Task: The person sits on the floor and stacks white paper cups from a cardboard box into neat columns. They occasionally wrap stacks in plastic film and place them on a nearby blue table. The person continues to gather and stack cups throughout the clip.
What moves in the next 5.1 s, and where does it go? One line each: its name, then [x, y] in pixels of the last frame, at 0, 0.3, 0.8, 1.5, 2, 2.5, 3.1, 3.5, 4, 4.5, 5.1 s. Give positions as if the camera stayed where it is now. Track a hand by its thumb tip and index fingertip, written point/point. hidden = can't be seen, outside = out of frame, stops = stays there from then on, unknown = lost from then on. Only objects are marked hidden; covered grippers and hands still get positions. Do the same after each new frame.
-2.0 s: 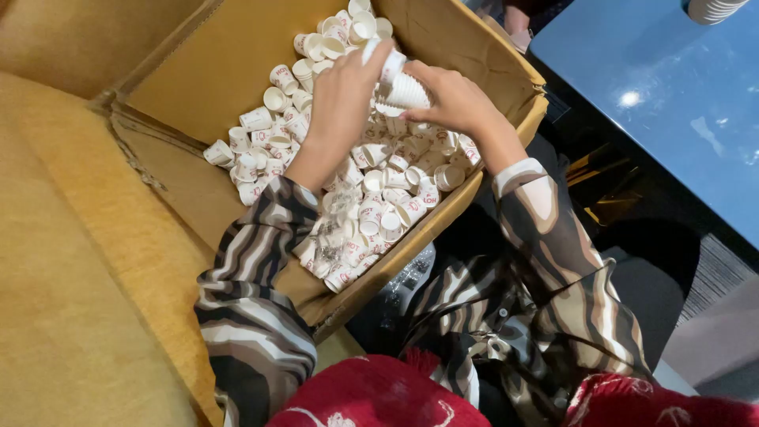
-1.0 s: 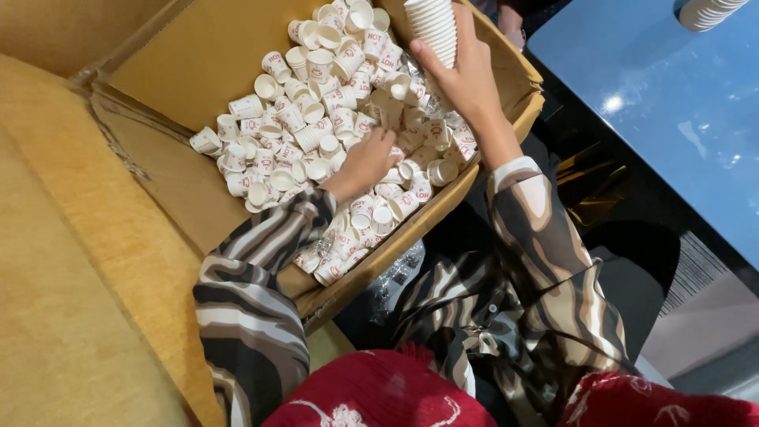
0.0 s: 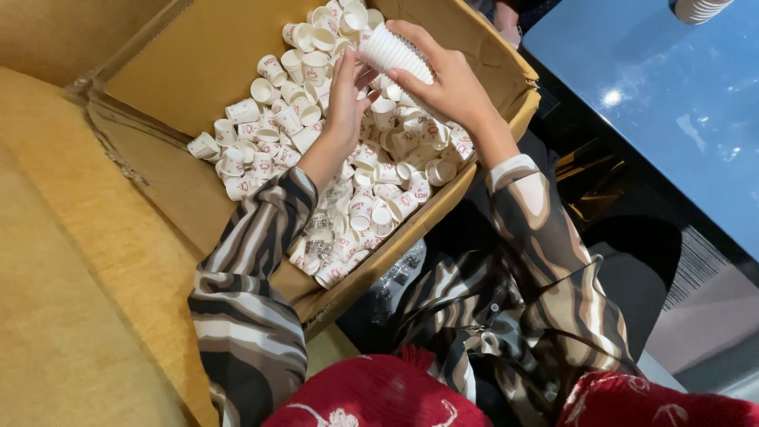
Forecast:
tall stack of white paper cups: [398, 57] [408, 46] [399, 56] [430, 31] [427, 27] [397, 56] [395, 56] [410, 37] [412, 39] [414, 40] [387, 67]
left hand: [349, 49]/[372, 54] [404, 155]/[399, 147] [326, 29]/outside [405, 134]/[408, 125] [423, 164]/[413, 154] outside/[301, 15] [348, 28]/[362, 32] [357, 167]/[362, 145] [384, 127]/[378, 111] [329, 42]/[327, 42] [353, 48]/[360, 38]
right hand: [390, 77]/[392, 23] [399, 62]/[407, 7] [388, 77]/[395, 17] [420, 42]/[439, 13] [413, 44]/[434, 13] [384, 87]/[400, 36] [384, 84]/[399, 32] [395, 61]/[416, 18] [399, 64]/[422, 23] [399, 65]/[422, 25] [384, 97]/[393, 50]

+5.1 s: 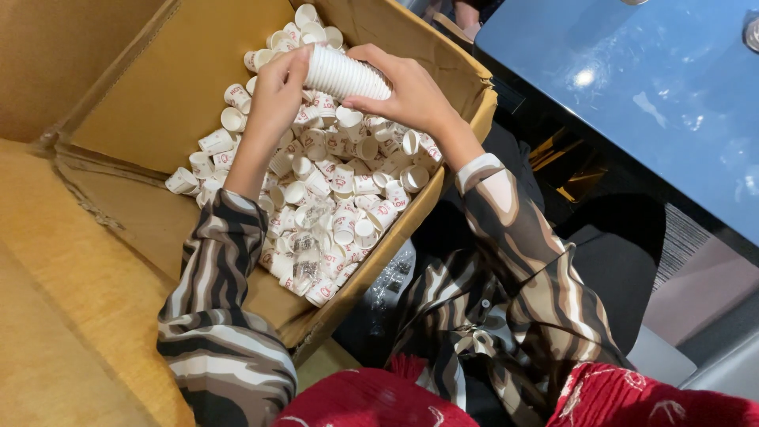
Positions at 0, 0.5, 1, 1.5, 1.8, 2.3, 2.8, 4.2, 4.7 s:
tall stack of white paper cups: [345, 75] [351, 69] [404, 48] [442, 54] [719, 11] [680, 21] [687, 33] [741, 37] [741, 37]
clear plastic sleeve: hidden hidden hidden hidden hidden hidden hidden [547, 92] [695, 77]
left hand: [309, 59]/[316, 48] [322, 70]/[308, 56] [376, 106]/[376, 85] [419, 153]/[385, 62] [419, 215]/[422, 125] [407, 197]/[417, 132] [341, 166]/[329, 151] [445, 84]/[463, 61] [659, 102]/[651, 151]
right hand: [344, 106]/[348, 58] [409, 16]/[382, 51] [403, 47]/outside [447, 59]/[476, 13] [690, 12]/outside [636, 35]/[693, 8] [635, 76]/[708, 27] [579, 142]/[580, 136] [692, 160]/[719, 150]

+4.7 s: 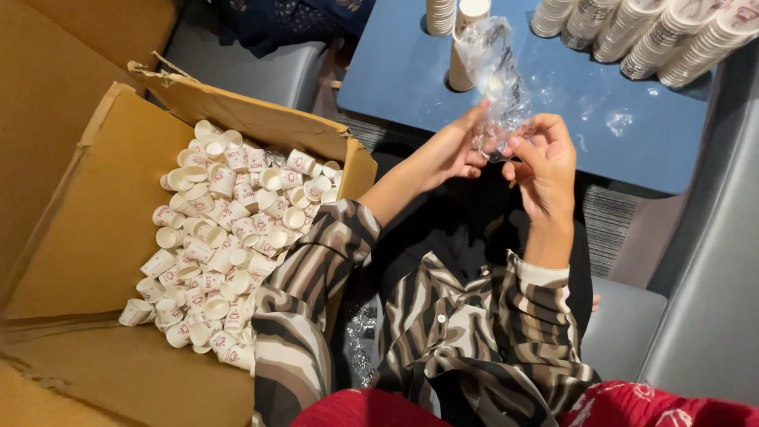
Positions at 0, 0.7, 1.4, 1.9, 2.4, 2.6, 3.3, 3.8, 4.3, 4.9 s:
tall stack of white paper cups: [467, 50] [467, 50] [467, 50] [467, 50] [467, 50] [467, 50] [446, 121] [483, 136] [531, 104] [487, 144]
clear plastic sleeve: [492, 77] [535, 214] [543, 160] [473, 16] [458, 25] [471, 45] [449, 132] [502, 144] [560, 106] [504, 147]
left hand: [483, 102]/[505, 136] [500, 173]/[499, 181] [480, 125]/[487, 127] outside/[456, 3] [441, 46]/[444, 52] [441, 79]/[439, 83] [452, 59]/[451, 61] [482, 87]/[489, 74] [462, 67]/[471, 68] [504, 95]/[517, 82]
right hand: [516, 135]/[531, 121] [516, 173]/[525, 127] [510, 146]/[486, 139] outside [488, 36]/[494, 31] [481, 83]/[483, 72] [485, 79]/[479, 78] [538, 102]/[524, 99] [620, 73]/[597, 68] [538, 112]/[533, 99]

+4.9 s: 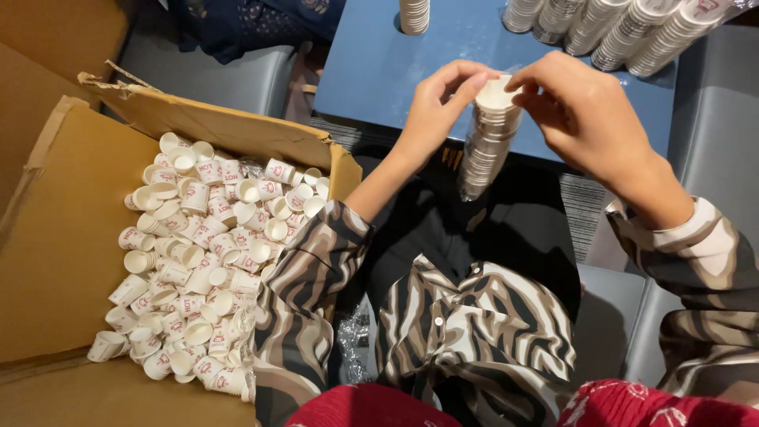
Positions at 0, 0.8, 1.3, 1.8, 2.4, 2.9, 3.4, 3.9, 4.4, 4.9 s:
tall stack of white paper cups: [490, 130] [462, 121] [474, 117] [485, 114] [454, 88] [471, 60] [466, 89] [481, 108] [494, 107] [521, 89]
clear plastic sleeve: [489, 135] [462, 122] [474, 110] [484, 100] [457, 80] [468, 58] [467, 88] [481, 108] [491, 109] [519, 90]
left hand: [486, 83]/[498, 70] [457, 66]/[456, 56] [439, 71]/[431, 37] [475, 83]/[434, 25] [457, 77]/[454, 63] [464, 90]/[459, 52] [465, 103]/[463, 43] [449, 105]/[439, 95] [451, 99]/[448, 102] [446, 94]/[457, 105]
right hand: [523, 99]/[518, 85] [510, 113]/[500, 97] unknown

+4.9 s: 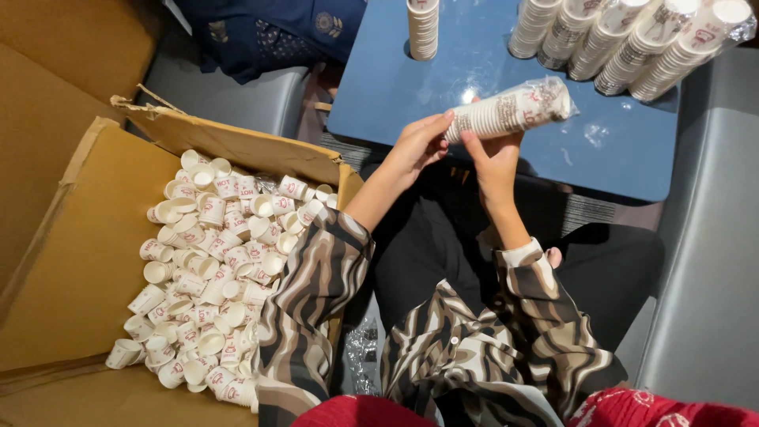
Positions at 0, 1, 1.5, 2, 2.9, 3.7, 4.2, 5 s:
tall stack of white paper cups: [508, 111] [545, 62] [445, 133] stops
clear plastic sleeve: [515, 109] [543, 64] [427, 141] stops
white paper cup: hidden hidden hidden hidden hidden [184, 203] [232, 193] hidden
left hand: [448, 111]/[459, 121] [442, 118]/[445, 112] [225, 149]/[229, 140] [251, 207]/[236, 204] [227, 197]/[223, 177] [198, 196]/[188, 188] [249, 188]/[219, 175] [282, 231]/[282, 231]
right hand: [468, 133]/[511, 102] [529, 81]/[568, 58] [528, 108]/[529, 100] [217, 214]/[206, 186] [233, 197]/[215, 159] [236, 168]/[233, 176] [233, 160]/[232, 183] [222, 184]/[238, 186]

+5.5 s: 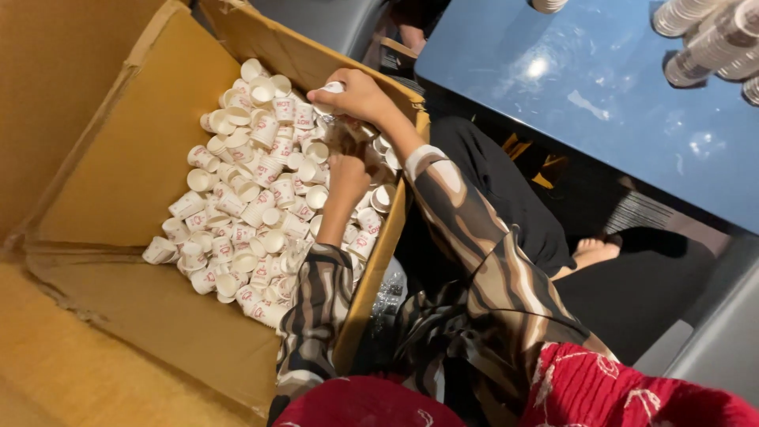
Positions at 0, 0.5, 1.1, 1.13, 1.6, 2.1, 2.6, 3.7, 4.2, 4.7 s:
short stack of white paper cups: [331, 95] [318, 95] [324, 108] [324, 110] [344, 116] [328, 122] [323, 106] [331, 109] [338, 100] [333, 113]
white paper cup: hidden hidden [314, 144] [308, 138] [327, 119] hidden hidden hidden hidden hidden
white paper cup: hidden hidden hidden hidden hidden hidden hidden [277, 94] [311, 80] [306, 102]
left hand: [366, 171]/[358, 171] [352, 144]/[344, 147] [298, 114]/[309, 125] [289, 111]/[301, 119] [343, 103]/[326, 95] [318, 125]/[292, 78] [336, 152]/[329, 140] [268, 106]/[256, 104] [319, 106]/[302, 101] [310, 105]/[293, 78]
right hand: [310, 94]/[327, 93] [308, 97]/[326, 91] [305, 114]/[319, 102] [305, 113]/[318, 103] [339, 73]/[345, 113] [325, 117]/[315, 111] [320, 126]/[315, 100] [326, 130]/[332, 102] [327, 117]/[329, 97] [326, 131]/[325, 104]

